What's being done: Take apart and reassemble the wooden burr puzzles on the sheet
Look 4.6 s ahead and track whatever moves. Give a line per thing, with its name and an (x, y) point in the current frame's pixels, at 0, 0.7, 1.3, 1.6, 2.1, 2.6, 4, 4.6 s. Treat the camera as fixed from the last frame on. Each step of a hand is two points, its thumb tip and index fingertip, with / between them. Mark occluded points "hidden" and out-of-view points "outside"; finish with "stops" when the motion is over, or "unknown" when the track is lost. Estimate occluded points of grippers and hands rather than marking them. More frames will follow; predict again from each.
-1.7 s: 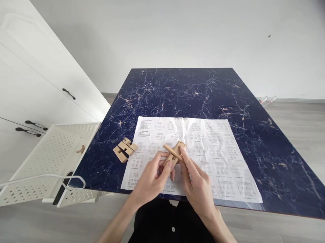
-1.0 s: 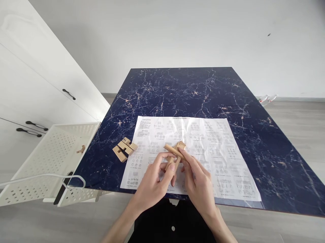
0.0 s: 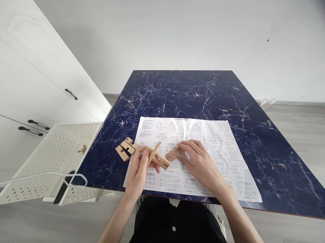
flat wooden puzzle piece marked 1: (158, 159) (154, 156) (163, 162) (173, 170) (176, 177) (184, 185) (235, 134) (235, 134)
flat wooden puzzle piece marked 2: (153, 154) (161, 152) (166, 160) (170, 166) (174, 180) (180, 177) (234, 133) (234, 133)
flat wooden puzzle piece marked 3: (173, 155) (177, 151) (174, 156) (172, 168) (168, 173) (175, 184) (232, 132) (232, 132)
left hand: (148, 150)/(154, 155) (157, 155)/(156, 155) (161, 166)/(160, 166) (163, 172)/(163, 174) (170, 183)/(158, 161) (175, 192)/(168, 183) (166, 176)/(170, 175) (158, 171)/(161, 168)
right hand: (182, 155)/(176, 147) (184, 157)/(175, 167) (180, 159)/(172, 177) (174, 179)/(169, 192) (176, 184)/(175, 205) (186, 186)/(191, 211) (235, 145)/(242, 144) (210, 164)/(208, 168)

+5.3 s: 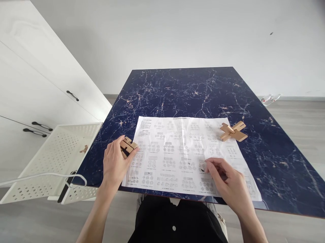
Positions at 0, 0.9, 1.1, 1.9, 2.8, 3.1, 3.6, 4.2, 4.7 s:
thick notched wooden block marked 1: (123, 153) (158, 164) (157, 163) (137, 161) (150, 161) (154, 161) (165, 167) stops
thick notched wooden block marked 2: (127, 147) (166, 160) stops
thick notched wooden block marked 3: (131, 142) (172, 158) (171, 159) (176, 160) (182, 161) (179, 165) (168, 165) (167, 164) (166, 168)
left hand: (137, 148)/(125, 136) (171, 172)/(167, 145) (164, 173)/(159, 147) (125, 150)/(150, 159) (147, 157)/(161, 152) (161, 165)/(169, 160) (170, 171)/(168, 156) (175, 179)/(169, 156) (175, 181)/(170, 160)
right hand: (207, 164)/(206, 167) (208, 164)/(206, 168) (203, 166)/(202, 167) (176, 170)/(177, 165) (189, 166)/(181, 163) (185, 171)/(177, 162) (175, 170)/(171, 162) (174, 168)/(173, 164) (173, 166)/(172, 166)

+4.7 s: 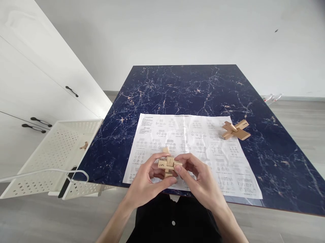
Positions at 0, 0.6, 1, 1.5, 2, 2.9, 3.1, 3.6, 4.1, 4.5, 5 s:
thick notched wooden block marked 1: (170, 166) (168, 165) (170, 164) (171, 167) (169, 164) (153, 157) (154, 157) (154, 161) (153, 160) (154, 161) (159, 165)
thick notched wooden block marked 2: (166, 151) (166, 151) hidden hidden hidden (168, 160) (169, 157) (178, 163) (182, 167) (179, 160) (176, 165)
thick notched wooden block marked 3: (169, 165) (168, 161) (168, 157) (168, 159) (166, 157) (152, 151) (152, 151) (153, 154) (153, 154) (153, 154) (158, 157)
left hand: (177, 178)/(172, 157) (177, 174)/(170, 155) (178, 175)/(171, 153) (178, 181)/(171, 153) (177, 176)/(169, 153) (161, 164)/(152, 146) (160, 165)/(152, 147) (161, 170)/(152, 148) (162, 170)/(152, 148) (162, 170)/(151, 148) (167, 175)/(157, 150)
right hand: (176, 163)/(174, 164) (172, 160)/(171, 162) (174, 154)/(173, 163) (175, 156)/(173, 163) (173, 153)/(171, 160) (168, 164)/(164, 159) (174, 159)/(174, 157) (183, 151)/(173, 151) (182, 162)/(177, 147) (181, 162)/(175, 152) (174, 171)/(171, 165)

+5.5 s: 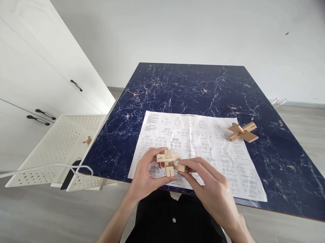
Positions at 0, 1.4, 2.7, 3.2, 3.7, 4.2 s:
thick notched wooden block marked 1: (169, 165) (172, 172) (260, 155) stops
thick notched wooden block marked 2: (179, 167) (173, 170) (258, 153) stops
thick notched wooden block marked 3: (168, 157) (169, 168) (261, 155) stops
left hand: (177, 177)/(168, 151) (179, 191)/(174, 158) (177, 178)/(179, 159) (160, 159)/(160, 154) (145, 150)/(144, 148) (144, 151)/(144, 148)
right hand: (184, 170)/(179, 165) (181, 166)/(180, 175) (255, 159)/(263, 166) (219, 161)/(221, 169) (219, 163)/(219, 169) (219, 163)/(217, 170)

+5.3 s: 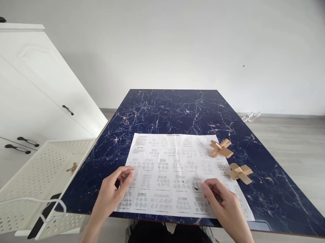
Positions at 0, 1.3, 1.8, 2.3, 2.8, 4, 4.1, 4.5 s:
flat wooden puzzle piece marked 1: (222, 150) (221, 149) (197, 159) (163, 186) (164, 188) (164, 191) (163, 191) (167, 191)
flat wooden puzzle piece marked 2: (221, 148) (221, 147) (196, 159) (163, 187) (165, 189) (164, 193) (163, 194) (164, 197)
flat wooden puzzle piece marked 3: (219, 147) (218, 146) (196, 155) (163, 184) (165, 187) (164, 189) (163, 188) (162, 186)
left hand: (135, 175)/(134, 173) (134, 176)/(134, 174) (135, 177)/(135, 173) (174, 210)/(164, 165) (173, 210)/(167, 171) (170, 215)/(167, 173) (171, 218)/(166, 174) (159, 216)/(166, 173)
right hand: (203, 184)/(204, 193) (209, 156)/(218, 147) (209, 163)/(202, 165) (176, 185)/(169, 182) (173, 184)/(170, 185) (172, 189)/(169, 189) (171, 191)/(169, 190) (172, 193)/(170, 197)

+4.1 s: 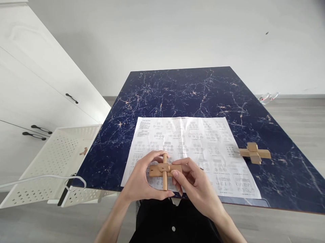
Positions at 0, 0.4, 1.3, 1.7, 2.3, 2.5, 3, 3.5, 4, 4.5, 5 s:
flat wooden puzzle piece marked 1: (166, 170) (170, 170) (172, 167) (173, 169) (175, 176) (175, 177) (173, 182) (168, 186) (164, 184) (157, 179) (158, 174)
flat wooden puzzle piece marked 2: (165, 173) (167, 175) (171, 175) (173, 178) (172, 179) (171, 178) (171, 185) (172, 189) (173, 183) (169, 180) (172, 179)
flat wooden puzzle piece marked 3: (166, 167) (165, 165) (171, 166) (172, 168) (172, 175) (170, 177) (169, 185) (174, 195) (172, 200) (162, 192) (163, 182)
left hand: (174, 194)/(168, 155) (161, 192)/(169, 154) (177, 195)/(173, 155) (178, 199)/(174, 156) (182, 200)/(182, 173) (177, 185)/(177, 176) (179, 215)/(177, 173) (178, 222)/(173, 169) outside/(169, 155) (177, 202)/(166, 157) (170, 190)/(165, 158)
right hand: (173, 170)/(172, 170) (175, 172)/(173, 176) (180, 167)/(177, 168) (182, 171)/(179, 171) (182, 178)/(179, 178) (182, 178)/(177, 178) (184, 182)/(180, 183) (187, 191)/(182, 189) (189, 189)/(182, 188) (178, 189)/(172, 189) (176, 189)/(174, 187)

